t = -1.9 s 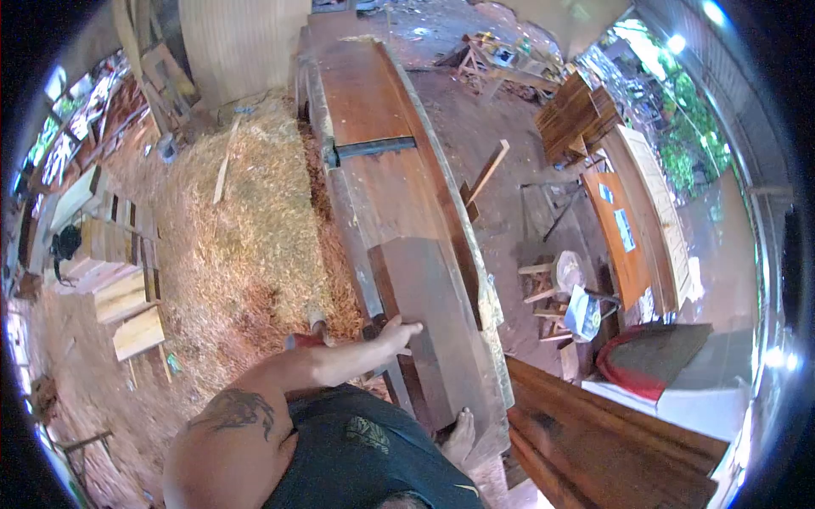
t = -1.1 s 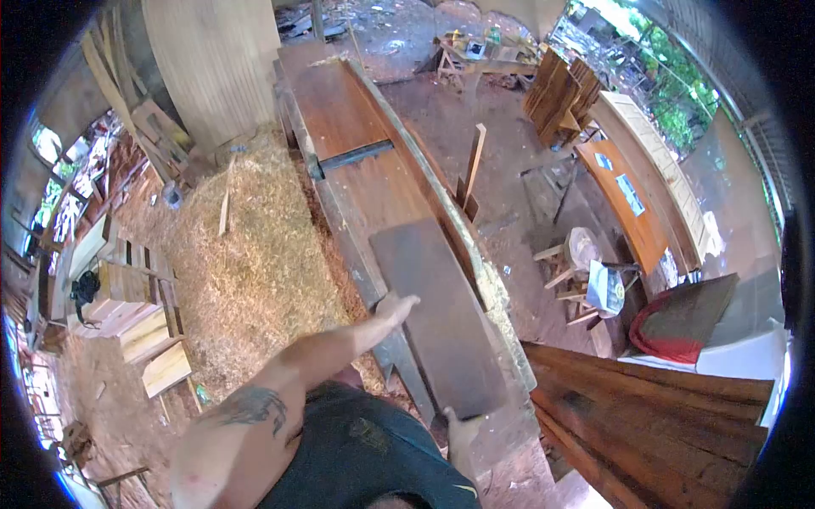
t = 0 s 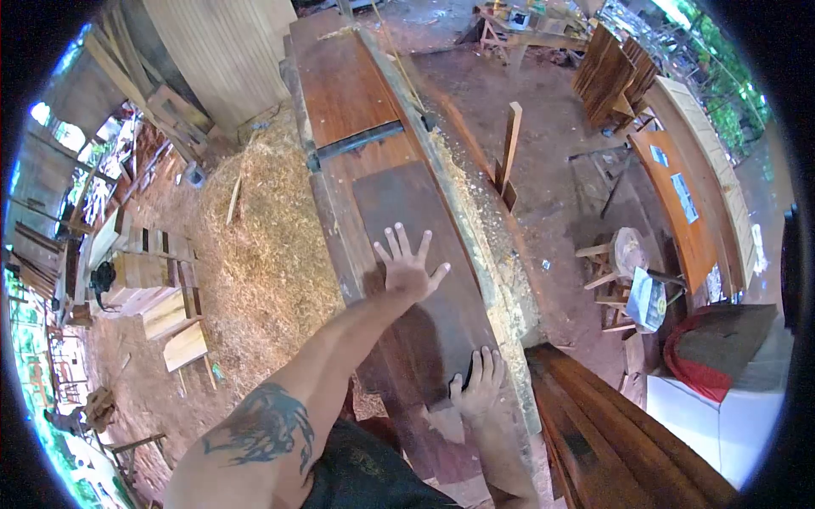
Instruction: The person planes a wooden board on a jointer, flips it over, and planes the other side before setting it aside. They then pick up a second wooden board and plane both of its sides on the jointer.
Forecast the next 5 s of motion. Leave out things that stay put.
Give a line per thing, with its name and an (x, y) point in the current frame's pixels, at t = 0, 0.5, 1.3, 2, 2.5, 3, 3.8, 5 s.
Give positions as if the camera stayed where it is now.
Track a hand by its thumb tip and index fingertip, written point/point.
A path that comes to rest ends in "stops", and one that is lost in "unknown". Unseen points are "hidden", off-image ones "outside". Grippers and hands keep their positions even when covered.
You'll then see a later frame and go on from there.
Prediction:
thick wooden board, dark brown with pale planed face: (424, 275) (405, 221) (394, 198) (380, 163) (374, 141) (370, 127) (366, 110) (353, 99)
left hand: (446, 266)/(425, 231) (421, 206)/(402, 175) (411, 179)/(394, 151) (396, 144)/(379, 121) (387, 124)/(370, 103) (380, 108)/(364, 90) (372, 91)/(357, 75) (367, 101)/(357, 84)
right hand: (461, 375)/(478, 352) (436, 311)/(455, 285) (427, 277)/(433, 254) (401, 231)/(414, 205) (386, 200)/(402, 174) (376, 175)/(393, 150) (365, 146)/(383, 126) (357, 122)/(372, 103)

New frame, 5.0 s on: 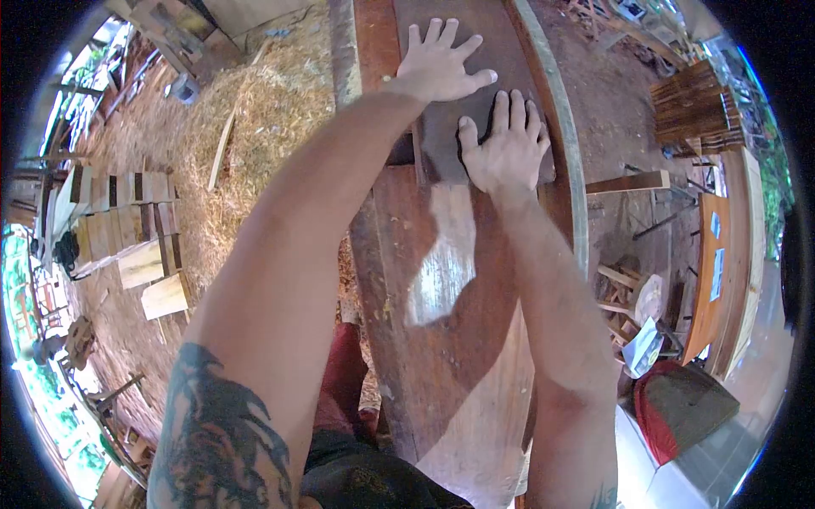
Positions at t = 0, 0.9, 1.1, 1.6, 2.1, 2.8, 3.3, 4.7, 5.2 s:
thick wooden board, dark brown with pale planed face: (469, 64) (427, 5) (360, 5) (350, 23) (370, 17) (214, 12) (301, 98) outside outside
left hand: (492, 78)/(477, 34) (415, 19)/outside (313, 41)/(311, 34) (375, 289)/(375, 286) (281, 148)/(299, 151) (217, 85)/(197, 89) (323, 467)/(321, 449) outside outside/(338, 497)
right hand: (469, 121)/(507, 91) (431, 33)/(474, 16) (339, 27)/(394, 3) (352, 31)/(373, 3) (382, 11)/(432, 13) (195, 10)/(282, 23) (304, 155)/(375, 129) outside outside

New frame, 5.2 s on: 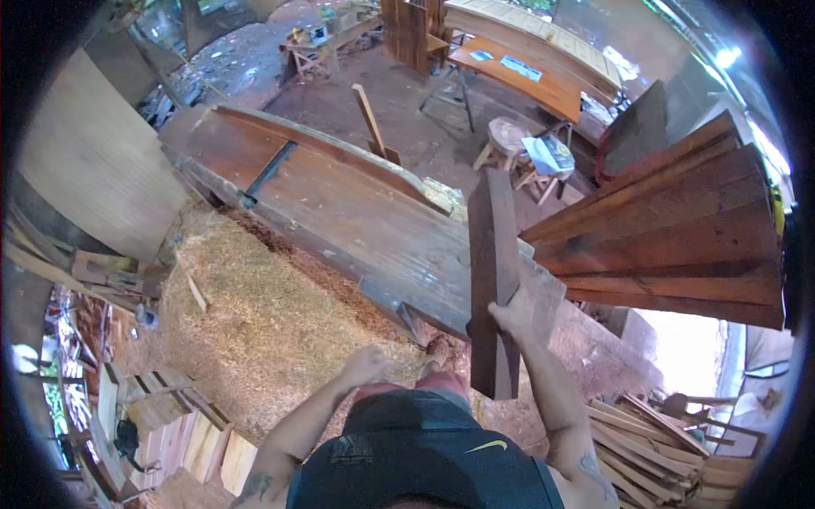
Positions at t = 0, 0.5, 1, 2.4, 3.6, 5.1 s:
thick wooden board, dark brown with pale planed face: (494, 280) (517, 318) (491, 289) (430, 202) (422, 175) (342, 152)
left hand: (392, 365)/(385, 356) (351, 356)/(344, 356) (419, 290)/(393, 264) (429, 189)/(435, 200) (400, 161)/(401, 173) (335, 142)/(336, 165)
right hand: (492, 306)/(518, 279) (532, 364)/(552, 333) (532, 325)/(543, 297) (501, 256)/(504, 229) (482, 220)/(486, 201) (411, 189)/(411, 160)

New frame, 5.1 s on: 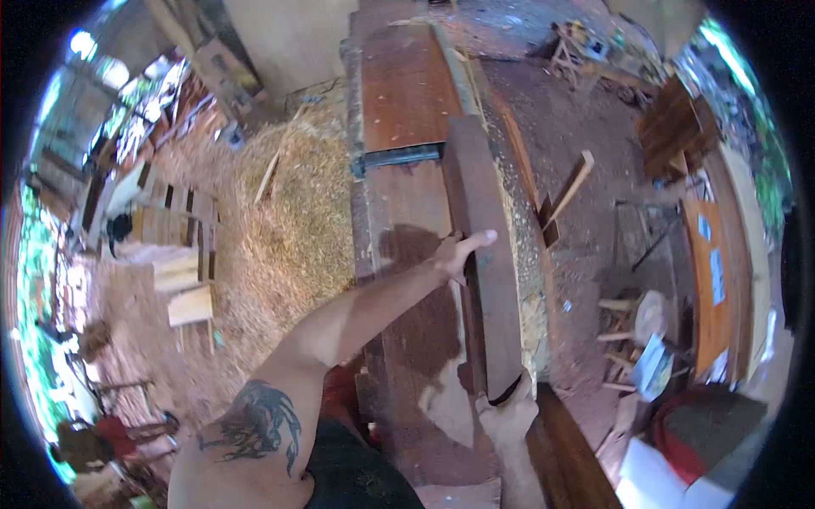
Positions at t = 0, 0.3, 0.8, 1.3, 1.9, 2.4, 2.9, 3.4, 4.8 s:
thick wooden board, dark brown with pale planed face: (484, 255) (473, 216) (461, 163) (450, 123) (429, 81) (412, 64) (422, 61) (412, 51) (463, 473)
left hand: (488, 235)/(471, 242) (483, 197)/(456, 210) (471, 142)/(451, 165) (457, 94)/(450, 119) (427, 72)/(443, 92) (416, 76)/(444, 96) (375, 244)/(371, 223) (379, 253)/(376, 232) (466, 504)/(461, 463)
right hand: (483, 394)/(526, 368) (482, 359)/(520, 328) (479, 293)/(512, 260) (470, 217)/(500, 195) (451, 128)/(484, 115) (443, 99)/(473, 87) (440, 92)/(470, 81) (424, 80)/(449, 75) outside

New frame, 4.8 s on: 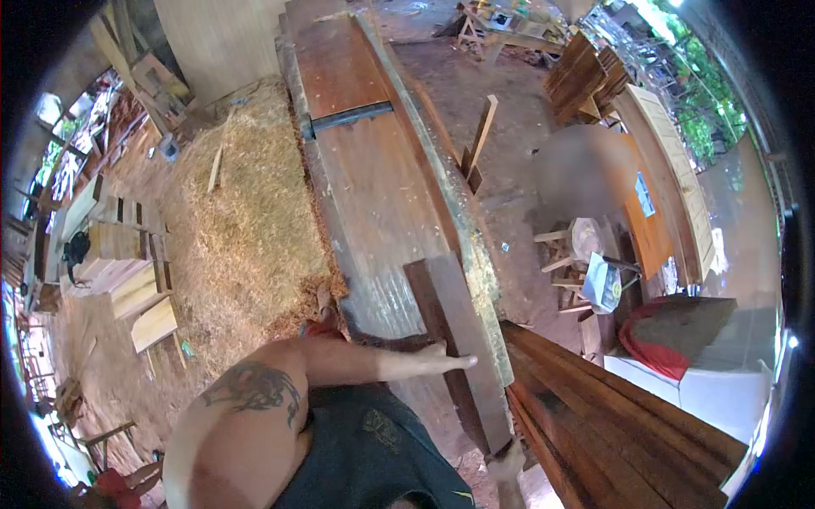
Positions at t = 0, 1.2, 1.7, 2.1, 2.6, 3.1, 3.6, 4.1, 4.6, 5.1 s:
thick wooden board, dark brown with pale planed face: (461, 354) (426, 171) (408, 135) (397, 111) (380, 77) (353, 48) (352, 44) (322, 73) (347, 236) (441, 400)
left hand: (477, 361)/(455, 344) (434, 161)/(399, 162) (414, 119)/(386, 125) (403, 95)/(377, 105) (379, 58)/(369, 73) (346, 45)/(364, 62) (262, 266)/(262, 272) (237, 356)/(236, 361) (271, 226)/(269, 227) (422, 320)/(395, 304)
right hand: (488, 453)/(509, 433) (458, 276)/(484, 252) (441, 219)/(465, 196) (427, 186)/(450, 166) (402, 128)/(425, 113) (375, 76)/(399, 67) (372, 53)/(385, 50) (337, 97)/(362, 79) (397, 342)/(423, 308) (461, 478)/(483, 469)

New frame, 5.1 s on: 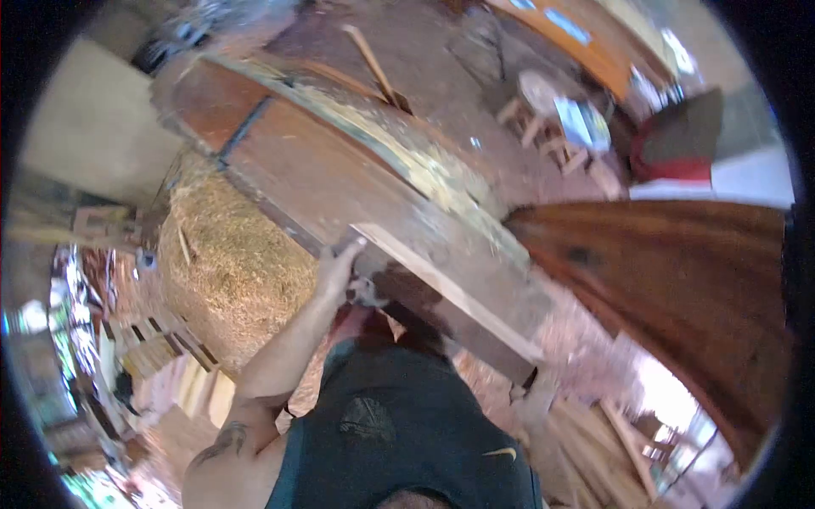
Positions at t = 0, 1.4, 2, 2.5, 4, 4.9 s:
thick wooden board, dark brown with pale planed face: (439, 309) (469, 324) (455, 325) (462, 310) (376, 199) (374, 200)
left hand: (364, 243)/(344, 245) (274, 224)/(301, 195) (378, 236)/(366, 242) (392, 244)/(370, 248) (348, 160)/(329, 141) (339, 153)/(320, 137)
right hand: (518, 382)/(536, 361) (591, 405)/(594, 384) (547, 390)/(538, 377) (549, 365)/(539, 355) (446, 265)/(459, 270) (437, 255)/(449, 261)

